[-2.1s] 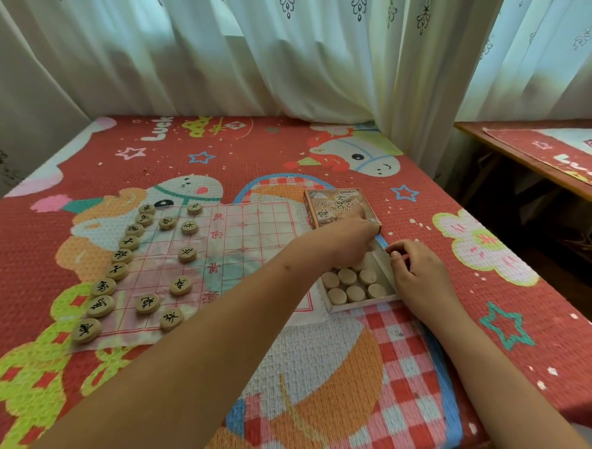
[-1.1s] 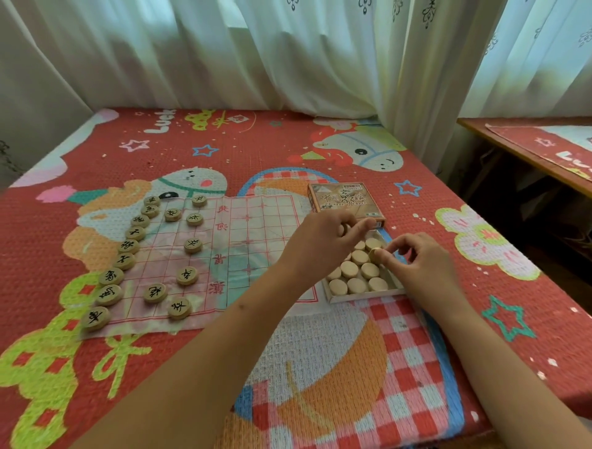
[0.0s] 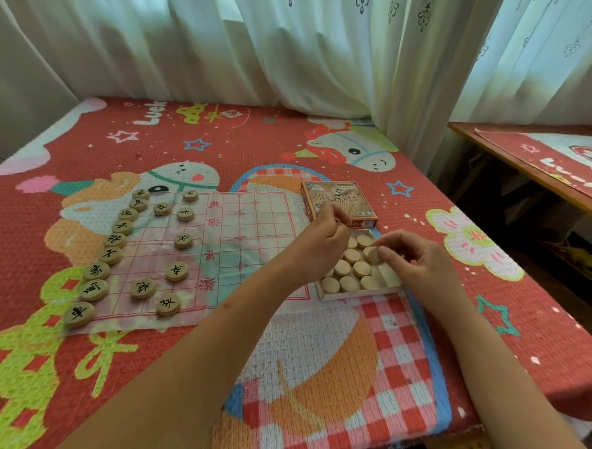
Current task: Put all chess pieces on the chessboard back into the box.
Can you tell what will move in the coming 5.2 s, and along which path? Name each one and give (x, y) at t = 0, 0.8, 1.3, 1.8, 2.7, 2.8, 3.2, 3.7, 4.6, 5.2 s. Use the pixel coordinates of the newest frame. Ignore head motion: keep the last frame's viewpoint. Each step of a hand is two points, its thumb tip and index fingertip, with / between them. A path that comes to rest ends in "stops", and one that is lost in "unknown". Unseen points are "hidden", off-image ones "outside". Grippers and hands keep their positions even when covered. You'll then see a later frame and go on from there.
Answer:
white box tray: (352, 268) (351, 267) (355, 265) (353, 267) (273, 271) (271, 271) (264, 270) (277, 277) stops
bunch of five wooden soldier pieces: (183, 241) (183, 241) (183, 241) (183, 241) (183, 241) (183, 241) (183, 241) (183, 241) (187, 183) (186, 188)
left hand: (341, 224)/(348, 221) (324, 217)/(333, 221) (178, 191)/(198, 188) (244, 280)/(254, 289) (220, 280)/(216, 274) (190, 258)/(193, 252) (97, 186)/(112, 188) (116, 196)/(131, 198) (110, 192)/(125, 190) (190, 197)/(185, 165)
right hand: (377, 251)/(372, 248) (384, 276)/(378, 273) (390, 265)/(390, 252) (397, 276)/(397, 266) (307, 266)/(315, 248) (287, 265)/(293, 237) (259, 266)/(267, 221) (150, 302)/(159, 291) (176, 191)/(179, 173) (157, 182)/(173, 183)

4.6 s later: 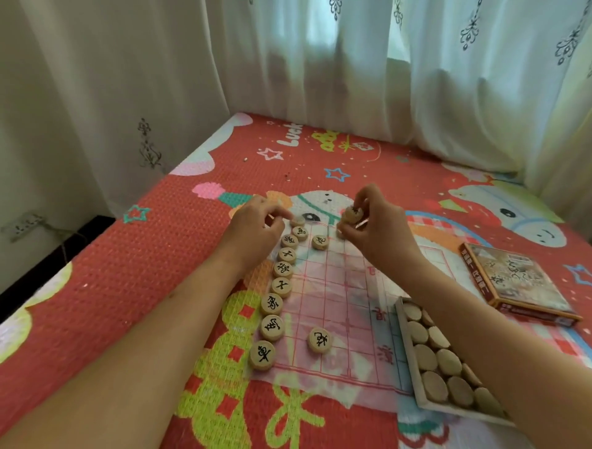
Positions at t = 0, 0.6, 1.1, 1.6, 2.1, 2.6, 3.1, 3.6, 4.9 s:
bunch of five wooden soldier pieces: (351, 220) (383, 237) (461, 297) (449, 313) (461, 305) (462, 308) (485, 337) (489, 327) hidden
left hand: (279, 215)/(292, 216) (400, 253)/(396, 214) (498, 307)/(487, 286) (482, 317)/(482, 309) (500, 322)/(486, 301) (521, 324)/(489, 306) (560, 385)/(526, 295) (569, 361)/(520, 315) (384, 235)/(385, 237)
right hand: (342, 228)/(353, 211) (381, 233)/(373, 229) (497, 307)/(480, 311) (488, 321)/(509, 347) (490, 330)/(492, 302) (510, 371)/(509, 361) (521, 355)/(496, 341) (547, 362)/(508, 345) (495, 337)/(490, 333)

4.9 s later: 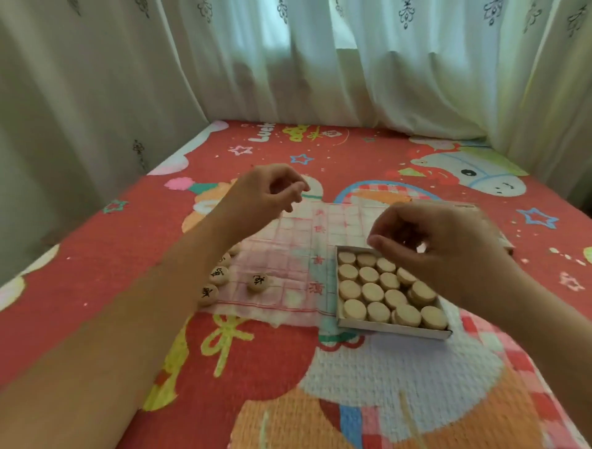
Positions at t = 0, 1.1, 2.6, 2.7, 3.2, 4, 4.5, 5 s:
round wooden cannon piece: (258, 281) (361, 196) hidden hidden hidden hidden hidden hidden
bunch of nine wooden chess pieces: (224, 258) (224, 258) (224, 258) (224, 258) (224, 258) (241, 206) (240, 210) (244, 192)
left hand: (302, 186)/(306, 188) (203, 198)/(213, 202) (208, 203)/(219, 204) (204, 202)/(216, 203) (207, 200)/(217, 202) (204, 197)/(215, 199) stops
right hand: (371, 241)/(372, 241) (350, 195)/(358, 187) (265, 279)/(280, 268) (177, 301)/(211, 286) (192, 269)/(207, 265) (225, 210)/(233, 196) (229, 219)/(231, 196) (236, 204)/(235, 175)

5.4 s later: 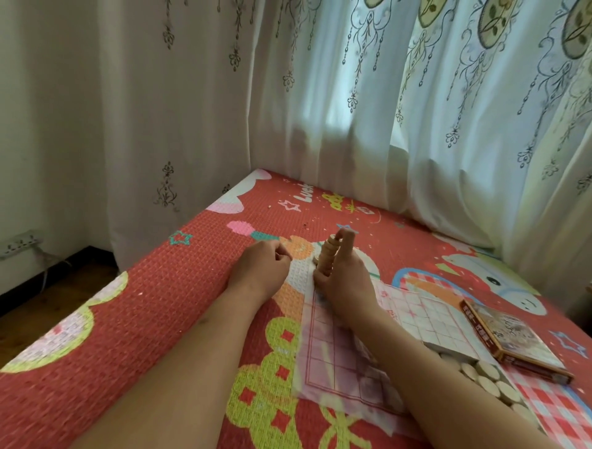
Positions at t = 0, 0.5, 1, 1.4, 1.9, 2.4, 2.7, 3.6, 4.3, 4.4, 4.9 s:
bunch of nine wooden chess pieces: (327, 256) (323, 242) (328, 239) (390, 251) (451, 305) (437, 320) (438, 324) (421, 326) (418, 322) (418, 321) (414, 317)
left hand: (281, 254)/(290, 258) (282, 253)/(290, 258) (287, 255)/(295, 253) (408, 280)/(411, 211) (504, 326)/(496, 308) (485, 350)/(477, 327) (491, 349)/(484, 332) (466, 355)/(471, 341) (456, 347)/(466, 335) (456, 346)/(466, 334) (449, 338)/(457, 327)
right hand: (320, 268)/(333, 244) (319, 249)/(329, 227) (323, 243)/(333, 226) (389, 255)/(405, 246) (500, 307)/(477, 314) (491, 340)/(488, 339) (490, 340)/(489, 334) (471, 352)/(465, 342) (452, 358)/(455, 346) (450, 356)/(455, 346) (460, 356)/(462, 344)

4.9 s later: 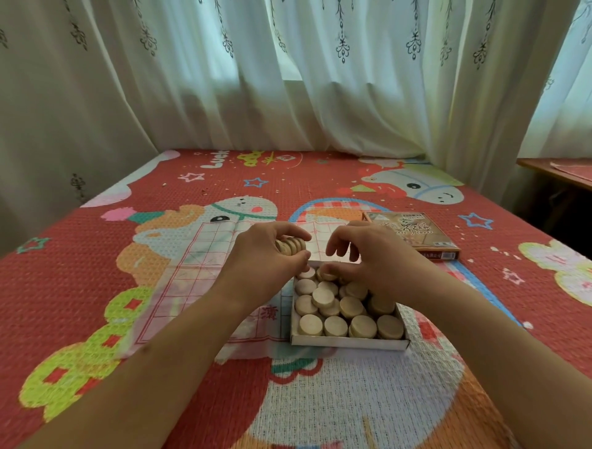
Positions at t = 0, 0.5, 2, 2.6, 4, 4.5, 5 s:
bunch of nine wooden chess pieces: (290, 245) (286, 247) (279, 243) (320, 289) (309, 290) (305, 299) (293, 274)
left hand: (306, 253)/(312, 240) (301, 256)/(306, 243) (296, 251)/(300, 239) (345, 314)/(344, 292) (343, 319)/(329, 293) (334, 321)/(337, 309) (321, 288)/(328, 281)
right hand: (321, 267)/(326, 255) (331, 275)/(324, 269) (334, 307)/(321, 241) (349, 225)/(349, 230) (334, 268)/(326, 238) (339, 250)/(331, 235) (337, 251)/(330, 238)

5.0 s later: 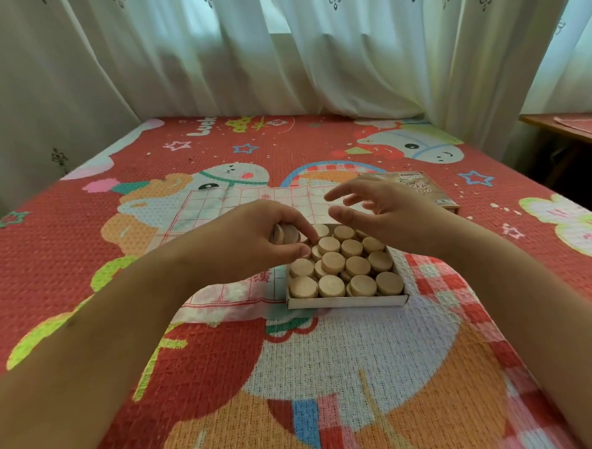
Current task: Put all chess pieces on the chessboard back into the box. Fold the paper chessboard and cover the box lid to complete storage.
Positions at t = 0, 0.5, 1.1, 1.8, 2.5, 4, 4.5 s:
paper chessboard: (263, 243) (263, 243) (263, 243) (263, 243) (263, 243) (267, 240) (267, 222)
bunch of nine wooden chess pieces: (285, 235) (283, 241) (282, 197) (253, 203) hidden hidden hidden
left hand: (315, 247)/(322, 241) (313, 253)/(329, 244) (309, 205)/(314, 179) (254, 191)/(265, 201) (302, 217)/(306, 215) (281, 225)/(252, 215) (273, 209)/(264, 228)
right hand: (331, 209)/(323, 198) (326, 218)/(319, 204) (298, 219)/(295, 189) (314, 227)/(304, 227) (349, 194)/(342, 197) (367, 213)/(369, 226) (361, 208)/(365, 219)

